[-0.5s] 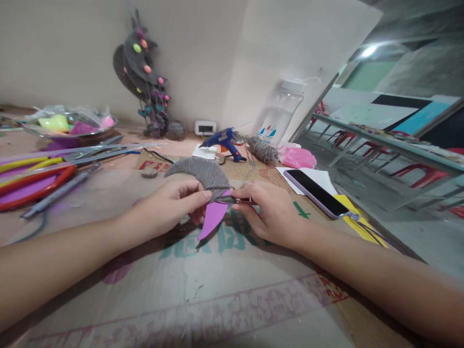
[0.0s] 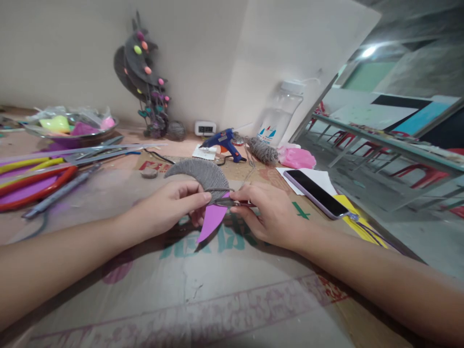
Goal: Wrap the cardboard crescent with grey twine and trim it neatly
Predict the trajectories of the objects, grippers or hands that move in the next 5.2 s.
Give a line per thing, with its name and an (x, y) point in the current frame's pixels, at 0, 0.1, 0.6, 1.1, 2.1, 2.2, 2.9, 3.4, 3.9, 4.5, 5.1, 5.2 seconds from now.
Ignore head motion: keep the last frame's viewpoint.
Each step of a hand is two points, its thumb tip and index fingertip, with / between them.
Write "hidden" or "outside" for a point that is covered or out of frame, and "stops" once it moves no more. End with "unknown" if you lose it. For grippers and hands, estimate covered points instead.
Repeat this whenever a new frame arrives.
small metal thread snips: (239, 203) (238, 203) (238, 200) (242, 201) (239, 191) (239, 191) (242, 192) (236, 200) (233, 204) stops
left hand: (213, 195)/(203, 216) (213, 197)/(202, 216) (213, 197)/(202, 217) (213, 196)/(200, 213) (215, 203)/(202, 214) (214, 204)/(203, 213) (213, 199)/(201, 212) (210, 205)/(202, 211) (214, 207)/(204, 212) stops
right hand: (233, 207)/(233, 201) (232, 208)/(233, 202) (235, 207)/(235, 198) (225, 203)/(233, 212) (225, 199)/(229, 207) (226, 198)/(230, 207) (238, 198)/(235, 193) (233, 205)/(234, 196) (231, 208)/(233, 198) stops

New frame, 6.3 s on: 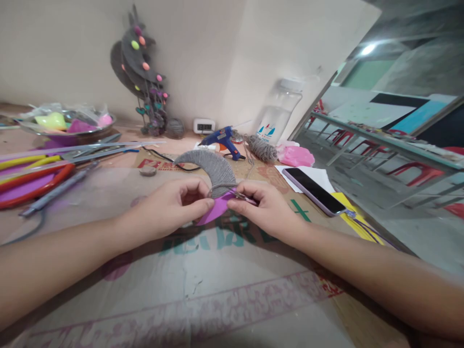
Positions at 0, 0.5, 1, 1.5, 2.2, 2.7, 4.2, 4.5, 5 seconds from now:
twine-wrapped purple cardboard crescent: (220, 174) (213, 184) (215, 188) stops
small metal thread snips: (244, 197) (238, 200) (225, 209) (225, 211) (227, 213) (226, 212) (227, 212) (221, 212) (239, 190)
left hand: (215, 204)/(205, 210) (212, 182)/(203, 205) (215, 186)/(206, 208) (215, 189)/(206, 210) (215, 189)/(207, 208) (215, 189)/(208, 206) (216, 190)/(207, 208) (217, 192)/(208, 208) (216, 188)/(206, 204)
right hand: (226, 202)/(237, 207) (226, 206)/(231, 207) (227, 215)/(225, 205) (226, 216)/(226, 208) (226, 218)/(230, 209) (224, 218)/(229, 209) (223, 218)/(228, 209) (223, 220)/(229, 213) (234, 203)/(235, 182)

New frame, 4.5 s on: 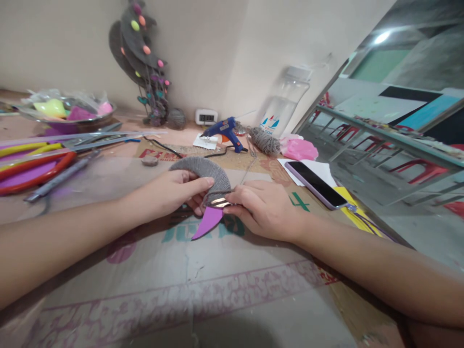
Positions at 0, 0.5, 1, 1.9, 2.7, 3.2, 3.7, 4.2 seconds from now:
twine-wrapped purple cardboard crescent: (218, 181) (218, 179) (219, 172) (218, 168) stops
small metal thread snips: (223, 202) (241, 180) (241, 176) (241, 177) (240, 175) (240, 174) (240, 174) (236, 194)
left hand: (219, 182)/(210, 198) (219, 178)/(208, 194) (221, 184)/(207, 200) (217, 195)/(203, 204) (217, 189)/(210, 201) (218, 192)/(209, 201) (215, 187)/(207, 199) (216, 182)/(201, 197)
right hand: (225, 209)/(230, 203) (237, 193)/(238, 172) (229, 183)/(230, 190) (228, 183)/(230, 193) (229, 182)/(232, 192) (228, 183)/(233, 193) (229, 182)/(233, 192) (238, 200)/(236, 184)

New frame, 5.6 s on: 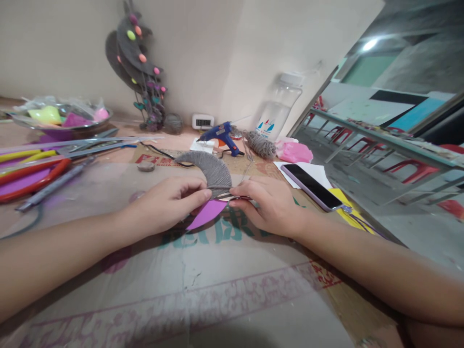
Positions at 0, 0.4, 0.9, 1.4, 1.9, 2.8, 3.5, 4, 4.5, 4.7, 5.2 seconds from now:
twine-wrapped purple cardboard crescent: (217, 175) (217, 175) (217, 175) (218, 176) (218, 176) (218, 176) (216, 176) (218, 175) (213, 177) (207, 170) (215, 179)
small metal thread snips: (231, 197) (231, 198) (229, 198) (240, 197) (236, 200) (242, 187) (239, 183) (241, 187) (243, 189) (248, 219) (241, 189)
left hand: (212, 192)/(195, 207) (213, 192)/(198, 208) (213, 194)/(198, 208) (213, 193)/(198, 209) (213, 194)/(198, 208) (213, 193)/(198, 208) (217, 197)/(198, 209) (209, 179)/(202, 203) (215, 193)/(206, 202) (207, 175)/(195, 191) (217, 196)/(205, 204)
right hand: (232, 203)/(234, 196) (232, 203)/(234, 196) (231, 204)/(233, 196) (232, 203)/(234, 195) (230, 206)/(231, 197) (236, 197)/(236, 180) (227, 190)/(230, 199) (225, 192)/(231, 200) (231, 193)/(236, 201) (238, 215)/(235, 220) (226, 188)/(227, 195)

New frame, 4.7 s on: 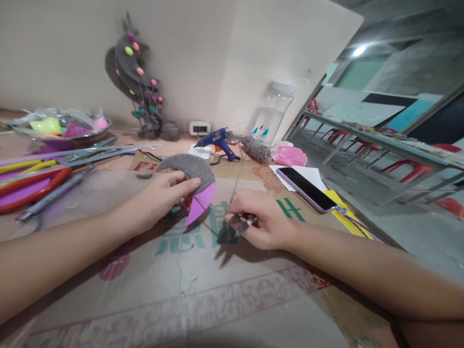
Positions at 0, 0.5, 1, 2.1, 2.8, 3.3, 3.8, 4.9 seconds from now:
twine-wrapped purple cardboard crescent: (202, 176) (211, 185) (206, 188) (206, 187) (208, 181) stops
small metal thread snips: (243, 222) (236, 194) (230, 197) (230, 197) (231, 188) (229, 187) (229, 183) (231, 182)
left hand: (203, 181)/(191, 196) (213, 201)/(201, 210) (205, 197)/(194, 210) (196, 193)/(189, 207) (202, 184)/(196, 200) (205, 188)/(194, 206) (210, 194)/(196, 211) (209, 203)/(198, 216)
right hand: (232, 219)/(230, 224) (221, 193)/(223, 200) (214, 199)/(219, 207) (215, 197)/(221, 207) (219, 191)/(221, 199) (218, 192)/(220, 201) (220, 191)/(226, 201) (221, 188)/(230, 199)

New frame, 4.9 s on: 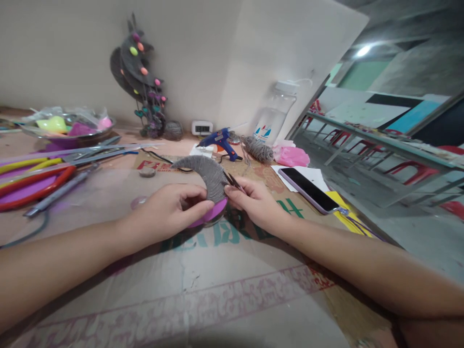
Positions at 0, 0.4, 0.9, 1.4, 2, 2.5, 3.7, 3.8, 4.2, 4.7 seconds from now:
twine-wrapped purple cardboard crescent: (214, 180) (215, 181) (217, 173) (217, 176) (212, 185) (211, 185) (212, 179) (210, 177) (214, 176) (225, 173)
small metal thread snips: (233, 182) (234, 181) (237, 180) (237, 181) (232, 187) (232, 189) (230, 194) (229, 193) (241, 189) (246, 176)
left hand: (211, 202)/(200, 215) (212, 202)/(201, 216) (212, 195)/(206, 182) (211, 194)/(218, 166) (207, 185)/(214, 175) (207, 186)/(214, 178) (208, 194)/(209, 162) (207, 192)/(204, 157) (209, 194)/(206, 178) (215, 198)/(213, 192)
right hand: (224, 188)/(232, 198) (225, 188)/(235, 201) (227, 187)/(235, 198) (226, 188)/(235, 197) (222, 194)/(228, 203) (221, 196)/(226, 205) (225, 201)/(221, 188) (225, 201)/(221, 187) (226, 197)/(228, 164) (232, 183)/(238, 192)

